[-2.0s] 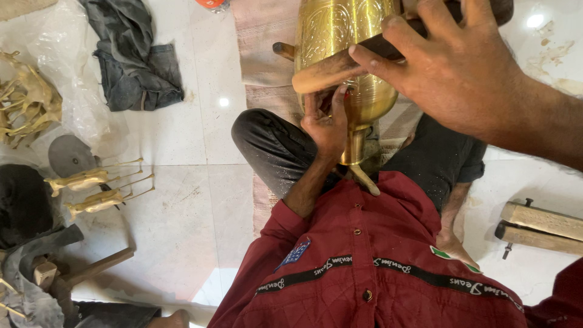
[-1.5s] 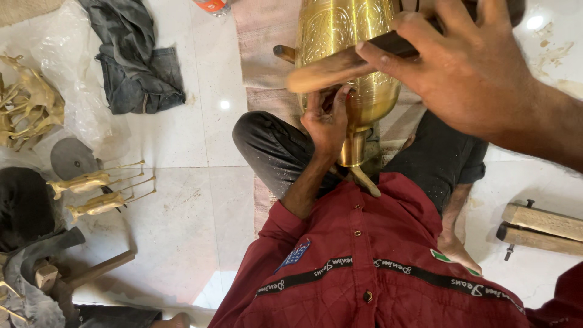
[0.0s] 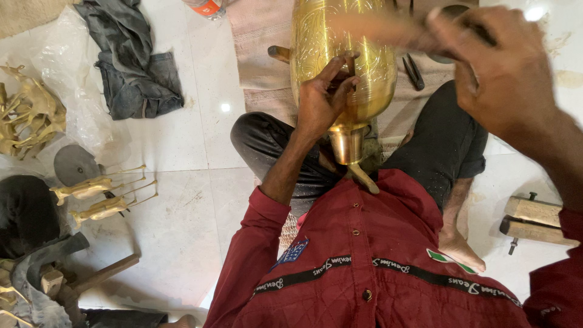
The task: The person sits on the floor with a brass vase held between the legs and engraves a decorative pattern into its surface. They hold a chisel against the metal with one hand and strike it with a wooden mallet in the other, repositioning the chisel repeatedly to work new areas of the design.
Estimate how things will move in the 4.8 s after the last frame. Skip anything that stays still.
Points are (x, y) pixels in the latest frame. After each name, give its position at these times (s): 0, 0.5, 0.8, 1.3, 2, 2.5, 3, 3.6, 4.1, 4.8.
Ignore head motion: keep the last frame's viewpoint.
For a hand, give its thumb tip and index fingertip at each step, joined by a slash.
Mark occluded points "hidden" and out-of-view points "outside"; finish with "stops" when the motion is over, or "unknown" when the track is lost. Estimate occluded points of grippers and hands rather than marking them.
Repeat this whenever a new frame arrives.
wooden mallet stick: (424, 36) (447, 53) (430, 36) (403, 33) (415, 27) (375, 45) (385, 50) (377, 43) (373, 49) (409, 28)
small metal chisel: (350, 66) (332, 74) (329, 83) (329, 83) (326, 90) (325, 93) (327, 101) (328, 89) (329, 91) (347, 64)
left hand: (355, 83)/(355, 56) (340, 78)/(325, 56) (343, 85)/(331, 69) (341, 86)/(328, 72) (341, 89)/(327, 80) (340, 91)/(325, 83) (341, 92)/(325, 79) (343, 89)/(332, 79) (342, 91)/(328, 78) (351, 79)/(344, 52)
right hand: (472, 60)/(432, 37) (473, 71)/(449, 45) (456, 47)/(426, 33) (442, 48)/(402, 34) (416, 45)/(399, 27) (404, 58)/(367, 48) (383, 73)/(350, 56) (394, 58)/(364, 45) (402, 59)/(356, 50) (466, 55)/(428, 29)

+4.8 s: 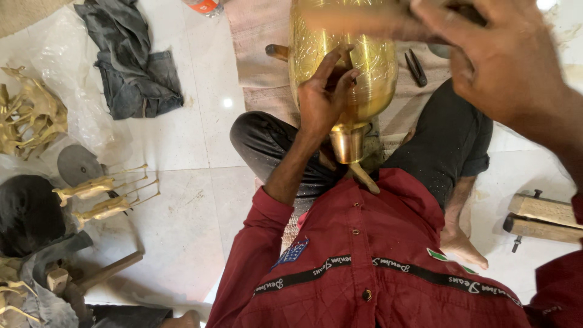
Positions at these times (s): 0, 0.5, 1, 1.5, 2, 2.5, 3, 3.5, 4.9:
wooden mallet stick: (410, 24) (444, 44) (452, 76) (426, 98) (446, 59) (444, 29) (412, 41) (430, 44) (433, 100)
small metal chisel: (347, 60) (364, 56) (387, 61) (378, 60) (379, 60) (342, 64) (330, 91) (332, 57) (392, 78)
left hand: (352, 75)/(344, 49) (361, 70)/(365, 38) (373, 72)/(395, 50) (367, 72)/(387, 46) (363, 65)/(390, 46) (348, 75)/(339, 49) (342, 86)/(330, 75) (341, 67)/(334, 49) (378, 86)/(400, 68)
right hand: (469, 51)/(429, 25) (475, 68)/(460, 23) (467, 113)/(477, 77) (442, 127)/(445, 92) (471, 88)/(478, 46) (481, 43)/(444, 25) (415, 59)/(381, 42) (456, 65)/(438, 40) (433, 137)/(457, 108)

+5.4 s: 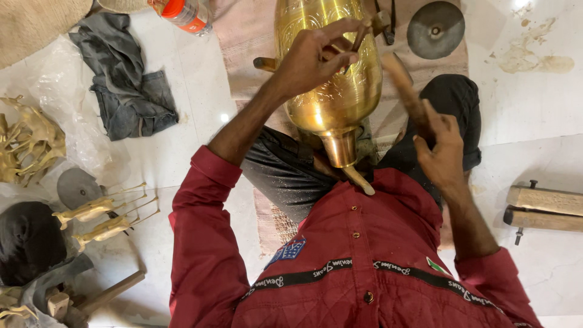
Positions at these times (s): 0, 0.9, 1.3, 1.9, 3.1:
wooden mallet stick: (412, 102) (460, 41) (429, 33) (412, 29) (399, 28)
small metal chisel: (357, 42) (369, 56) (362, 54) (328, 73) (324, 79)
left hand: (355, 54)/(366, 22) (360, 70)/(378, 40) (354, 65)/(368, 40) (334, 80)/(325, 56) (333, 81)/(319, 62)
right hand: (418, 138)/(429, 101) (446, 84)/(464, 46) (447, 64)/(443, 24) (443, 34)/(410, 12) (424, 37)/(383, 16)

